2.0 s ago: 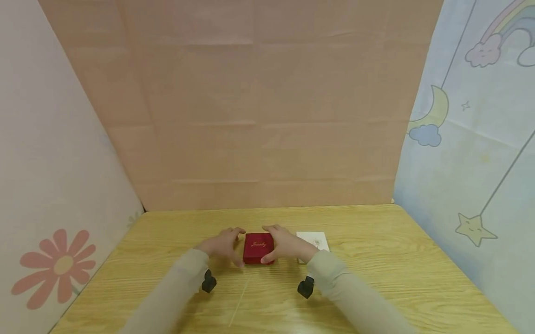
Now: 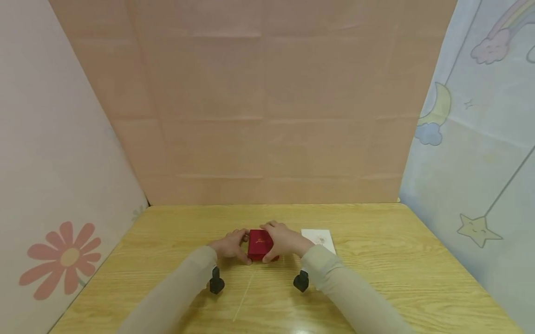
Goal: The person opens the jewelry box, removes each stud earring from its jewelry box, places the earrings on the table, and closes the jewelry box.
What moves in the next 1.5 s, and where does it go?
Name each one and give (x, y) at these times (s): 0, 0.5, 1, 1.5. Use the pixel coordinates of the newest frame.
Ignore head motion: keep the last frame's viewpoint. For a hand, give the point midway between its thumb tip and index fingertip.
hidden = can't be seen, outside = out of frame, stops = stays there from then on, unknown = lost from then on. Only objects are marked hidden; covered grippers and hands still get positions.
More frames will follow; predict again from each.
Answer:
right hand: (264, 246) (257, 252) (256, 255) (258, 249)

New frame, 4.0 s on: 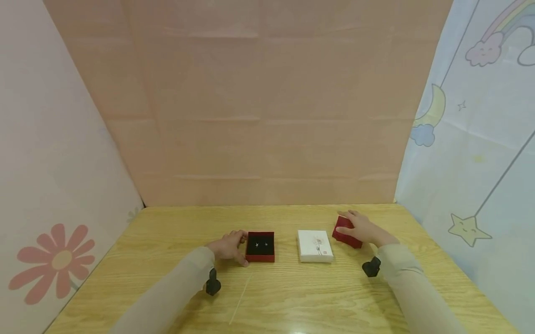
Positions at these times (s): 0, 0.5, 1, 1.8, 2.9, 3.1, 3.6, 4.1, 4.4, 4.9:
right hand: (342, 223) (303, 214) (270, 235) (266, 245) (267, 251) stops

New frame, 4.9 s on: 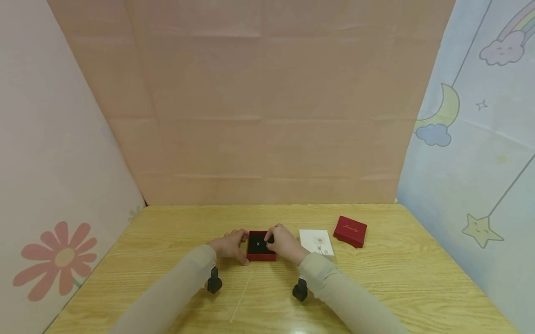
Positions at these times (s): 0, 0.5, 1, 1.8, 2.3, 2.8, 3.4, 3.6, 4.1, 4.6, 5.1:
small stud earring: (267, 242) (272, 232) (279, 236) (279, 271) (277, 274) stops
right hand: (269, 248) (275, 236) (281, 239) (285, 277) (285, 281) (284, 282) (284, 283) (284, 283) (284, 283) (283, 283) (280, 252)

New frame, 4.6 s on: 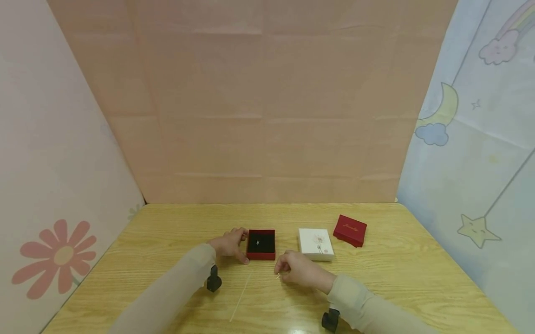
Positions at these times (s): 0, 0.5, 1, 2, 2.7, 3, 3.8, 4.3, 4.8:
right hand: (283, 282) (280, 251) (266, 230) (259, 246) stops

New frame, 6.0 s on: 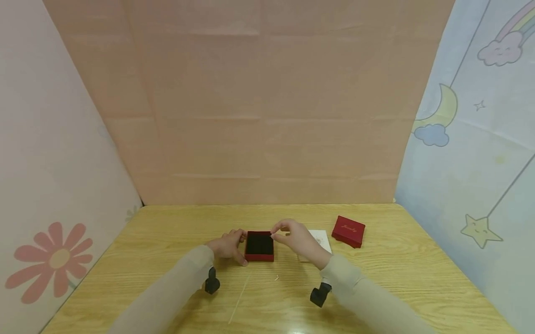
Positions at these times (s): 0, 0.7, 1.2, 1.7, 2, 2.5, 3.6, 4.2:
small stud earring: (271, 235) (281, 264) (281, 274) stops
right hand: (275, 238) (285, 270) (288, 278) (286, 282) (287, 283) (286, 283) (324, 212) unknown

